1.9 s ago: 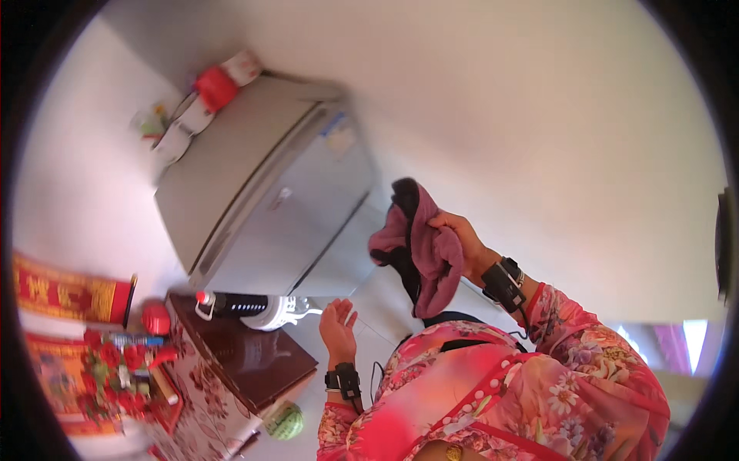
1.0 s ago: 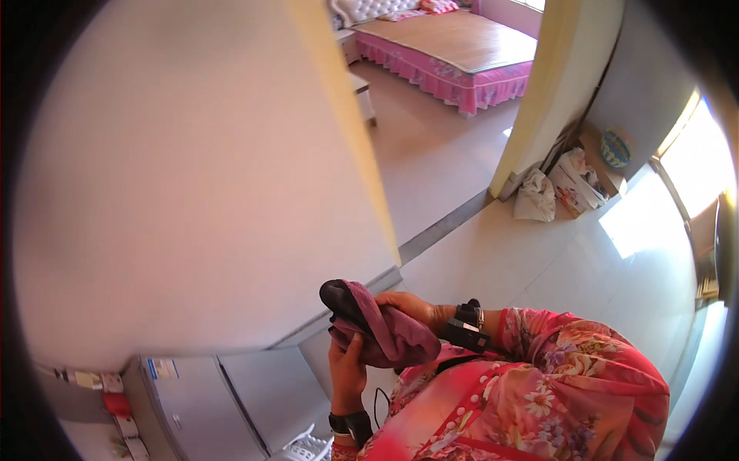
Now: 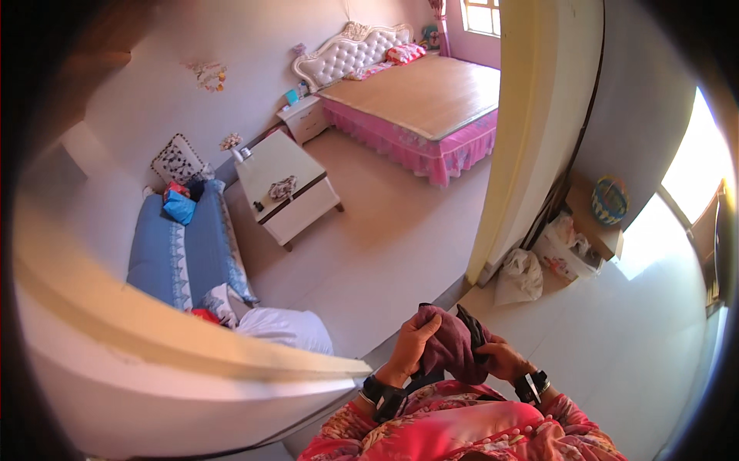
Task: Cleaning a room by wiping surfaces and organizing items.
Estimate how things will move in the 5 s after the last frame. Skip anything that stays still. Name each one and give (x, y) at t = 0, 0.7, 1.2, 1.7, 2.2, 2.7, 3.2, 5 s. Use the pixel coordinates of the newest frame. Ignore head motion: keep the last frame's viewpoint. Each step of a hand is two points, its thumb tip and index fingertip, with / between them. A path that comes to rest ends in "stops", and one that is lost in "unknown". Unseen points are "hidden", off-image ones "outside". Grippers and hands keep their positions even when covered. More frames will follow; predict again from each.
purple and black cloth: (453, 343) (366, 241) (313, 212) (290, 170) (241, 206) (234, 223) (219, 204) (160, 266)
left hand: (436, 316)/(444, 316) (337, 221)/(342, 222) (284, 226)/(285, 226) (253, 210)/(254, 211) (169, 146)/(172, 133) (157, 167)/(159, 155) (156, 155)/(158, 147) (104, 232)/(103, 233)
right hand: (477, 353)/(469, 339) (395, 238)/(389, 236) (333, 188)/(326, 187) (294, 160)/(286, 163) (247, 188)/(243, 191) (236, 213)/(231, 216) (221, 193)/(217, 196) (157, 259)/(154, 267)

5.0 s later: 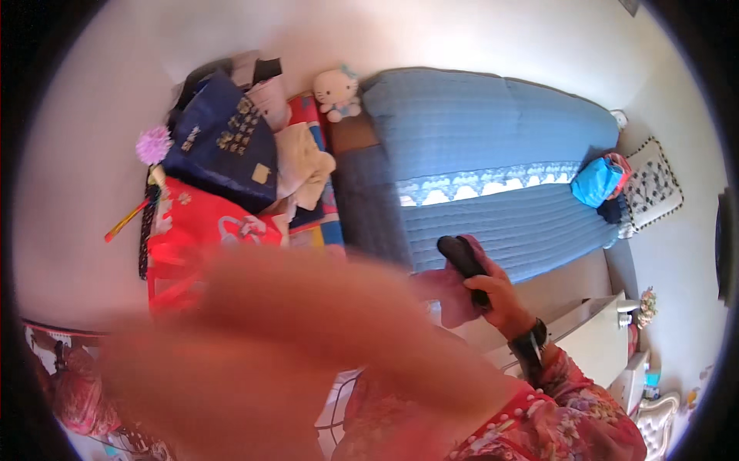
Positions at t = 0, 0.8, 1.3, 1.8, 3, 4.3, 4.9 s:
purple and black cloth: (453, 282) (409, 244) (329, 270) (330, 264) stops
red tote bag with greenery: (208, 230) (208, 230) (208, 230) (190, 258) (472, 176) (487, 179) (476, 196)
right hand: (472, 280)/(467, 248) (408, 242)/(391, 218) (346, 279)/(344, 260) (364, 278)/(363, 270) (484, 197)/(483, 180) (497, 257)/(496, 249) (482, 184)/(477, 177)

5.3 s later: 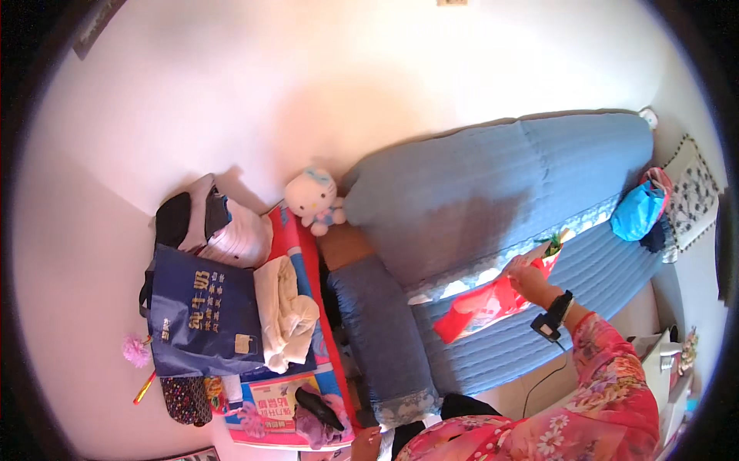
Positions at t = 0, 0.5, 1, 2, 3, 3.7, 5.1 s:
red tote bag with greenery: (497, 297) (468, 152) (408, 118) stops
navy gift bag with pink flower: (206, 313) (206, 313) (206, 313) (206, 313) (193, 319) (145, 387) (453, 308)
left hand: (378, 433)/(377, 430) (364, 422)/(363, 416) (375, 443)/(371, 437) (303, 417)/(302, 411) (172, 351)/(169, 343) (69, 350)/(68, 340) (390, 331)/(391, 326)
right hand: (511, 280)/(511, 277) (497, 74)/(490, 71) (420, 53)/(414, 46) (474, 222)/(464, 193) (464, 389)/(463, 375) (478, 412)/(476, 402) (518, 385)/(518, 379)

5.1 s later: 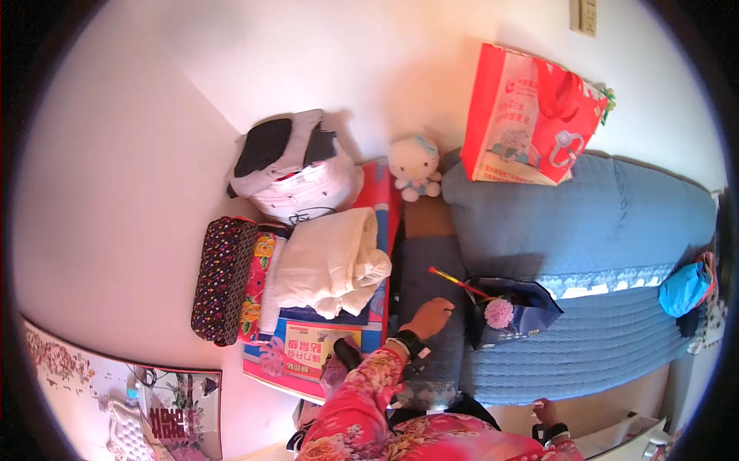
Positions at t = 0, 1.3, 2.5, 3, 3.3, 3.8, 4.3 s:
stack of folded gray and black clothes: (281, 148) (281, 148) (244, 199) (378, 367) (304, 289) (325, 279) (319, 272)
left hand: (448, 312)/(449, 308) (274, 170)/(279, 149) (187, 178)/(189, 164) (359, 417)/(355, 379) (290, 357)/(288, 322) (337, 322)/(341, 308) (278, 199)/(283, 198)
right hand: (531, 410)/(533, 405) (501, 409)/(505, 403) (442, 339)/(438, 326) (415, 338)/(382, 337) (357, 268)/(340, 273) (445, 333)/(441, 333) (320, 295)/(308, 268)

